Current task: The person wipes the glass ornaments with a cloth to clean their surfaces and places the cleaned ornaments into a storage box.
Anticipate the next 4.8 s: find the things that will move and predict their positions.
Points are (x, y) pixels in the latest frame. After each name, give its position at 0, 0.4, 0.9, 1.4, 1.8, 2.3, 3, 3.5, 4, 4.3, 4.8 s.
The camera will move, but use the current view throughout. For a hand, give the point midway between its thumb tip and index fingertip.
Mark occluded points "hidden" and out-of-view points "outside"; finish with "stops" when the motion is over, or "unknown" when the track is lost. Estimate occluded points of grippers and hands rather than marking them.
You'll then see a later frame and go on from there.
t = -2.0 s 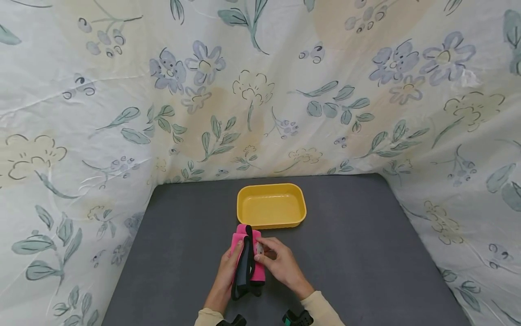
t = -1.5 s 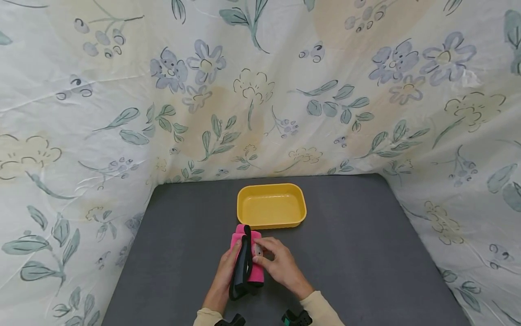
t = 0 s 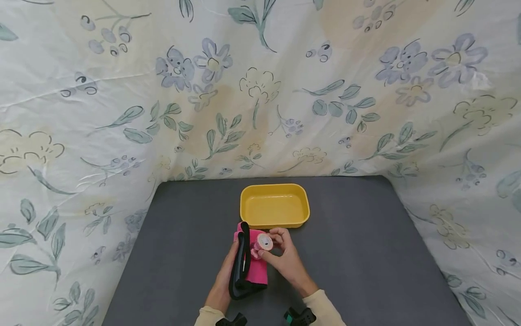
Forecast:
glass globe with pink figurine: (260, 246) (267, 247) (271, 246) (271, 244) (271, 248) stops
right hand: (266, 243) (274, 242) (279, 241) (273, 237) (265, 244) stops

